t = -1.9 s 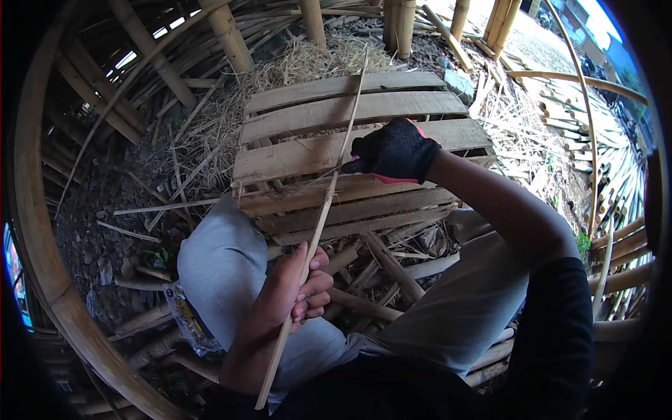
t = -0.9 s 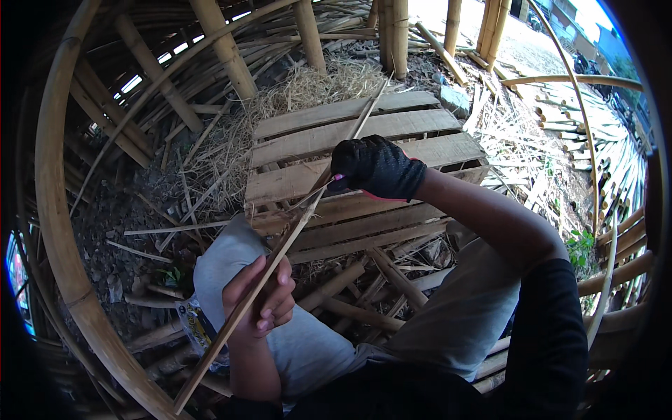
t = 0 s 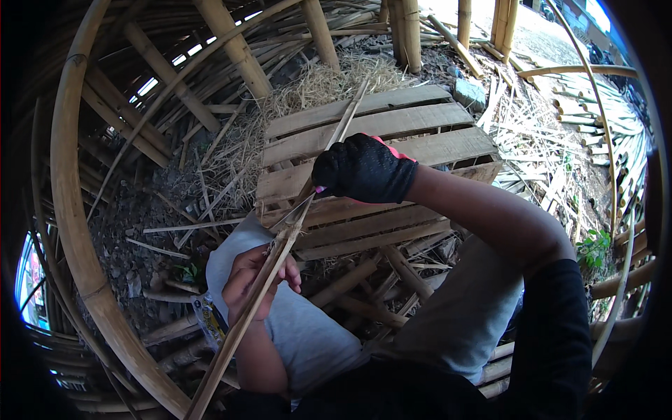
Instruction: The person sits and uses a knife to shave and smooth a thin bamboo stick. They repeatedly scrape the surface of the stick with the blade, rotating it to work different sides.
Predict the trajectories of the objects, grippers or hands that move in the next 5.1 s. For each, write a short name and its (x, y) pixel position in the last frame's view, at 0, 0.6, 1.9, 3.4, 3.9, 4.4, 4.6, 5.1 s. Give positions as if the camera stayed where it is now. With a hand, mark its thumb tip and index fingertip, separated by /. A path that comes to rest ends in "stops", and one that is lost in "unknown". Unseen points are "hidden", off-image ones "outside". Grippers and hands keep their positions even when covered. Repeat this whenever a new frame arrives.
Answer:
thin flat bamboo stick: (289, 236) (273, 225) (311, 232) (301, 240) (324, 243) (311, 245) (303, 246) (297, 242)
small knife with pink handle: (313, 194) (318, 157) (314, 206) (363, 162) (354, 186) (340, 218) (332, 233) (360, 165)
left hand: (260, 254)/(281, 270) (219, 281)/(253, 256) (237, 372)/(264, 352) (249, 358)/(268, 347) (295, 372)/(291, 353) (258, 362)/(276, 355) (242, 360)/(267, 356) (245, 352)/(268, 351)
right hand: (328, 186)/(323, 179) (319, 175)/(327, 162) (336, 216)/(331, 200) (369, 180)/(373, 183) (352, 193)/(346, 169) (341, 197)/(338, 164) (345, 197)/(343, 173) (351, 160)/(365, 172)

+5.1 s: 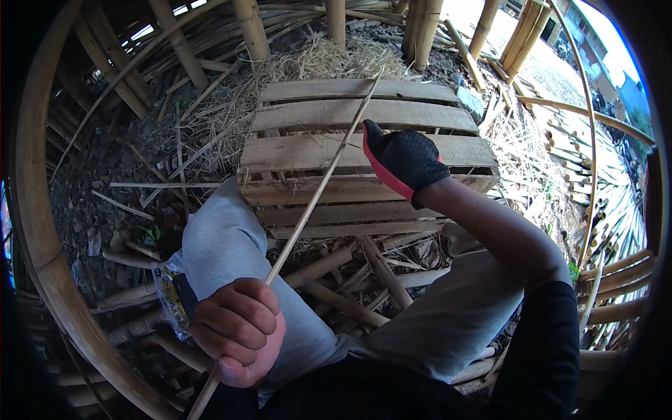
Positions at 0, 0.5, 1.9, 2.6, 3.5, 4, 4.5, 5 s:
thin flat bamboo stick: (299, 228) (304, 227) (286, 220) (265, 223) (289, 225) (304, 215) (293, 213) (264, 217)
small knife with pink handle: (368, 150) (325, 224) (321, 182) (313, 229) (312, 225) (374, 124) (354, 140) (292, 222)
left hand: (233, 364)/(251, 353) (238, 372)/(251, 359) (198, 340)/(230, 344) (166, 322)/(207, 337) (206, 345)/(235, 351) (225, 354)/(246, 352) (203, 341)/(233, 348) (157, 317)/(194, 335)
right hand: (361, 142)/(369, 159) (339, 181)/(350, 177) (343, 197)/(328, 187) (337, 230)/(323, 221) (335, 204)/(323, 187) (374, 122)/(379, 125) (364, 150)/(351, 141) (317, 224)/(302, 212)

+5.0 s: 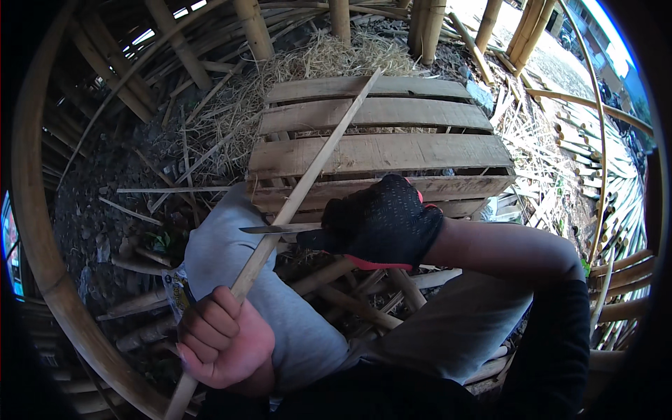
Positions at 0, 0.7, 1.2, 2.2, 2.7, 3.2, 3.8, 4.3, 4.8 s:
thin flat bamboo stick: (276, 228) (287, 225) (299, 223) (283, 227) (292, 228) (290, 226) (294, 214) (310, 223) (270, 196)
small knife with pink handle: (304, 230) (332, 152) (380, 111) (308, 191) (297, 219) (317, 212) (355, 135) (432, 158) (376, 151)
left hand: (169, 337)/(208, 351) (188, 341)/(223, 351) (206, 359)/(232, 360) (190, 345)/(221, 357) (200, 359)/(231, 361) (195, 348)/(222, 357) (179, 342)/(212, 352) (159, 318)/(199, 336) (122, 339)/(158, 348)
right hand: (332, 232)/(315, 220) (351, 166)/(336, 156) (387, 115)/(386, 118) (330, 197)/(317, 191) (331, 196)/(323, 191) (336, 204)/(331, 198) (353, 138)/(364, 135) (439, 163)/(450, 157) (384, 156)/(378, 153)

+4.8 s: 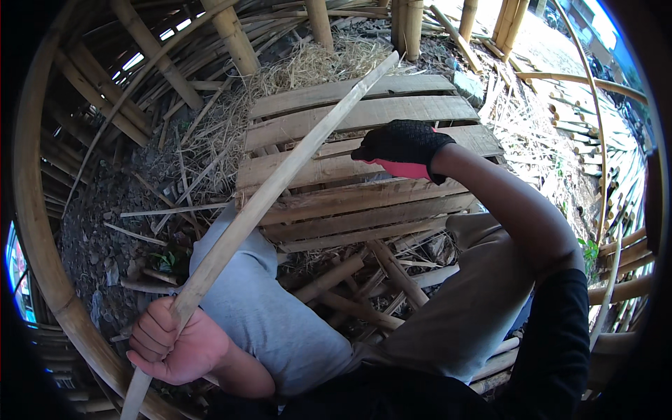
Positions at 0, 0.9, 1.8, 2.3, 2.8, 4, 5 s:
thin flat bamboo stick: (252, 213) (232, 212) (215, 210) (211, 208) (207, 217) (311, 253) (291, 241)
small knife with pink handle: (359, 155) (353, 134) (312, 137) (302, 128) (311, 135) (345, 184) (378, 114)
left hand: (127, 351)/(161, 360) (124, 331)/(157, 342) (119, 319)/(151, 333) (114, 317)/(147, 331) (118, 321)/(147, 334) (215, 412)/(247, 397) (174, 381)/(213, 382)
right hand: (366, 160)/(362, 157) (353, 134)/(364, 136) (316, 142)/(327, 135) (306, 131)/(319, 131) (314, 134)/(331, 131) (367, 197)/(353, 185) (383, 118)/(395, 124)

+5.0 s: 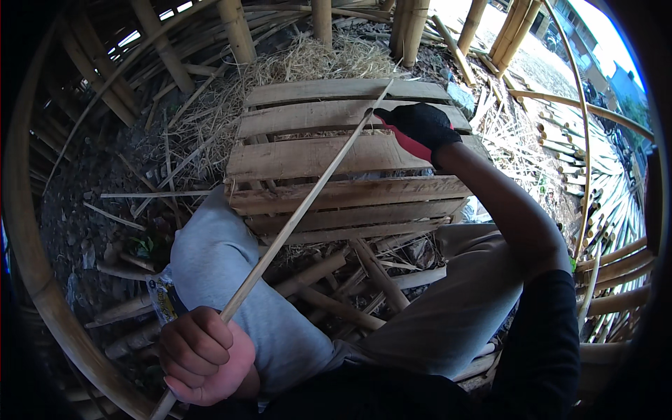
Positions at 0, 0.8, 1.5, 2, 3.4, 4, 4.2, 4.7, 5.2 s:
thin flat bamboo stick: (287, 231) (281, 239) (282, 233) (261, 228) (297, 232) (296, 236) (291, 235) (297, 235) (308, 239)
small knife with pink handle: (376, 114) (345, 148) (365, 132) (308, 182) (330, 192) (356, 136) (315, 205) (360, 141) (325, 213)
left hand: (161, 377)/(199, 378) (176, 382)/(206, 374) (174, 371)/(201, 369) (150, 354)/(185, 359) (204, 393)/(219, 379) (200, 387)/(218, 374) (192, 379)/(213, 371) (200, 388)/(217, 374) (234, 411)/(240, 384)
right hand: (381, 119)/(391, 125) (350, 174)/(346, 169) (374, 146)/(359, 141) (341, 189)/(323, 185) (345, 190)/(359, 184) (364, 147)/(364, 144) (341, 207)/(338, 197) (368, 154)/(378, 161) (364, 221)/(347, 214)

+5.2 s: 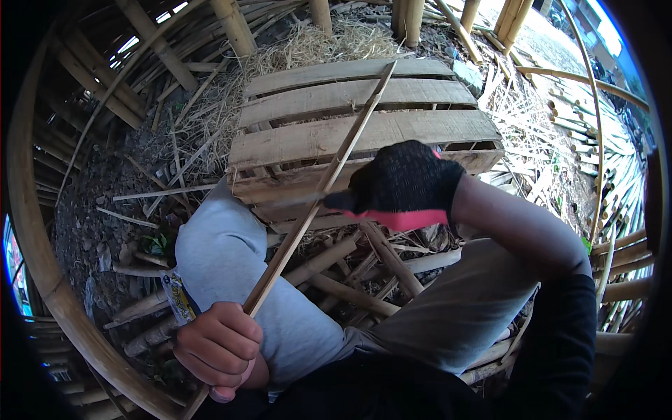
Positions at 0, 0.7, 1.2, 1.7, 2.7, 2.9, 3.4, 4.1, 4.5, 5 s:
thin flat bamboo stick: (303, 224) (306, 221) (290, 223) (255, 216) (259, 210) (255, 213) (249, 215) (245, 219) (244, 219) (251, 211)
small knife with pink handle: (326, 197) (372, 117) (353, 132) (424, 67) (406, 121) (360, 132) (368, 108) (399, 130) (396, 121) (379, 112)
left hand: (227, 400)/(241, 374) (237, 396)/(243, 370) (205, 385)/(229, 366) (142, 332)/(180, 340) (141, 327)/(182, 338) (143, 324)/(183, 336) (141, 318)/(178, 330) (139, 318)/(176, 334) stops
right hand: (366, 204)/(349, 197) (379, 130)/(376, 125) (359, 142)/(383, 144) (427, 74)/(429, 79) (410, 127)/(411, 126) (376, 150)/(362, 136) (396, 121)/(373, 109) (436, 143)/(402, 119) (428, 135)/(405, 114) (402, 125)/(385, 107)

